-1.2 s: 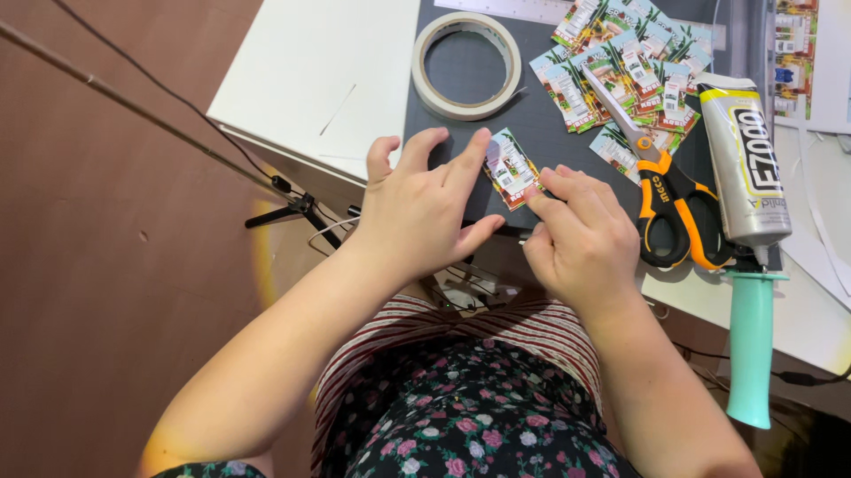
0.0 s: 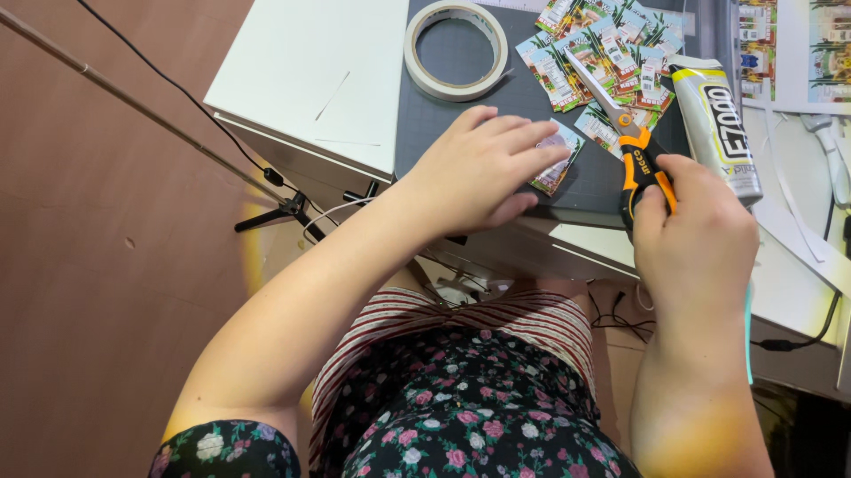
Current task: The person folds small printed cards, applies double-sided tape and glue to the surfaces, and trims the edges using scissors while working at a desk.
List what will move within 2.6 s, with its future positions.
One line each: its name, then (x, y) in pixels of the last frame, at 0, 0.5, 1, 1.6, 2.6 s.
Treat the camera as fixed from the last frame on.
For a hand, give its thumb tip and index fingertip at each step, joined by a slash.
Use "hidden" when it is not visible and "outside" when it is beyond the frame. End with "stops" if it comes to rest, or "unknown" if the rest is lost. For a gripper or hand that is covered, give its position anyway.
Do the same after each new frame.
small printed card: (556, 158) (560, 151) (535, 175) (502, 208) (530, 257)
orange and black scissors: (632, 134) (624, 141) (640, 157) (593, 261) (556, 308)
left hand: (529, 193)/(561, 152) (560, 179)/(542, 131) (565, 199)/(586, 170) (494, 217)/(484, 190) (524, 271)/(514, 219)
right hand: (661, 190)/(661, 161) (643, 200)/(662, 144) (663, 218)/(697, 176) (546, 336)/(550, 276) (535, 381)/(530, 295)

